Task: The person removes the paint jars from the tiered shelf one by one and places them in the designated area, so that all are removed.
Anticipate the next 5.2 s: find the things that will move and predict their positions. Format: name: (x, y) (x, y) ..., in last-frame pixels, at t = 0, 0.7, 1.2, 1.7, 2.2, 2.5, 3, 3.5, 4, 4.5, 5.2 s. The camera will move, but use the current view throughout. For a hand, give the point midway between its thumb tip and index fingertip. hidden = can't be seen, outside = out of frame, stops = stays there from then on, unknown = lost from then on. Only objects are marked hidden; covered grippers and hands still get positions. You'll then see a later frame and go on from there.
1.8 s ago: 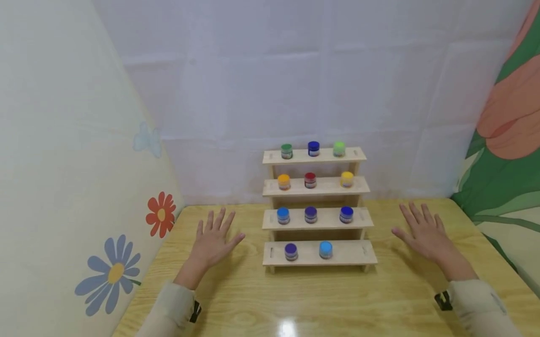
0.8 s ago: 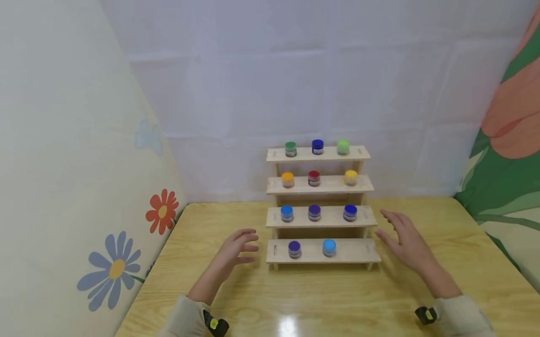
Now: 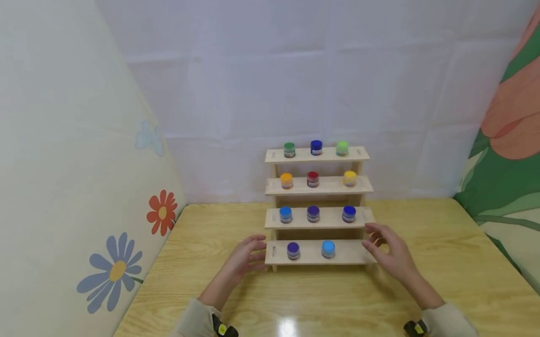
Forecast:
light blue paint jar: (328, 249) (328, 249) (328, 249) (328, 249) (328, 249) (327, 248) (328, 249) (330, 248) (345, 245) (367, 236) (386, 226)
right hand: (345, 233) (331, 237) (324, 238) (317, 242) (312, 244) (309, 244) (307, 246) (308, 246) (324, 242) (346, 234) (365, 224)

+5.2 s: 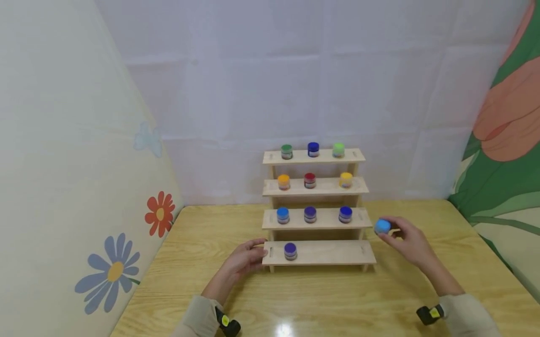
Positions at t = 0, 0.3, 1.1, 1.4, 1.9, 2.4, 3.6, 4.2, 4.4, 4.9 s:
right hand: (361, 225) (365, 221) (368, 221) (370, 221) (369, 222) (372, 219) (327, 239) (297, 244) (289, 244) (276, 247)

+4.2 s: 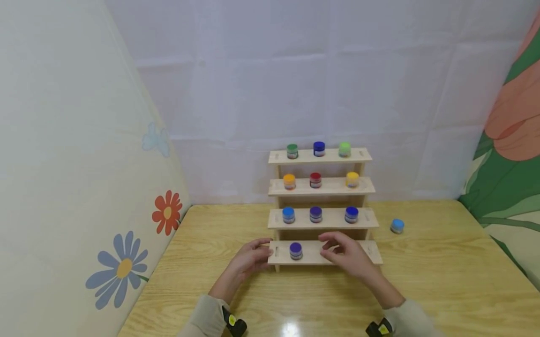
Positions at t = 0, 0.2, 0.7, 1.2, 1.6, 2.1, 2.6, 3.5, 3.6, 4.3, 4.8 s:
purple paint jar: (296, 251) (296, 251) (296, 251) (296, 250) (296, 250) (307, 249) (343, 247) (395, 237) (398, 236) (407, 228) (412, 227)
right hand: (303, 243) (295, 244) (281, 247) (276, 247) (276, 249) (286, 249) (323, 245) (373, 234) (376, 233) (386, 226) (390, 224)

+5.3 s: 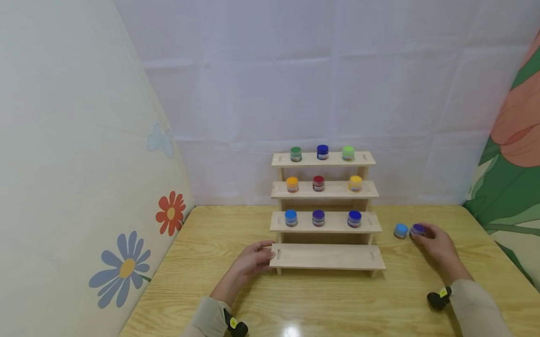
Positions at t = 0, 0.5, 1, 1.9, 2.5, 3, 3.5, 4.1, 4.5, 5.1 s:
dark blue paint jar: (354, 218) (354, 218) (354, 218) (354, 218) (354, 218) (354, 218) (354, 219) (355, 218) (372, 217) (409, 216)
right hand: (396, 227) (395, 227) (397, 223) (369, 211) (352, 213) (341, 213) (335, 213) (333, 216) (349, 213) (384, 212)

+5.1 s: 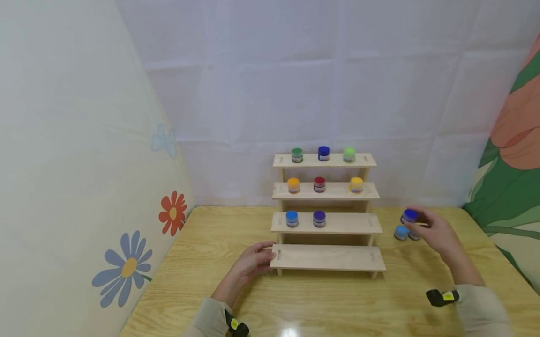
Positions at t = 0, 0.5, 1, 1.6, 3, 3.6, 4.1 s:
dark blue paint jar: (409, 217) (423, 222) (431, 226) (432, 231) hidden (430, 231) (430, 231)
right hand: (384, 213) (400, 217) (409, 221) (410, 226) (368, 210) (335, 213) (315, 212)

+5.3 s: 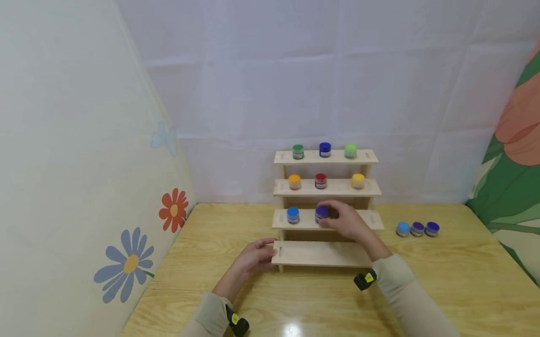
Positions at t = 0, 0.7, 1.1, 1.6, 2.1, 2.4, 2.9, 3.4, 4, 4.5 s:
purple paint jar: (321, 214) (354, 217) (378, 218) (398, 223) (407, 229) (409, 236) (407, 241) stops
right hand: (300, 212) (332, 214) (356, 213) (374, 218) (384, 227) (387, 232) (384, 238) (384, 234) (345, 210) (312, 208)

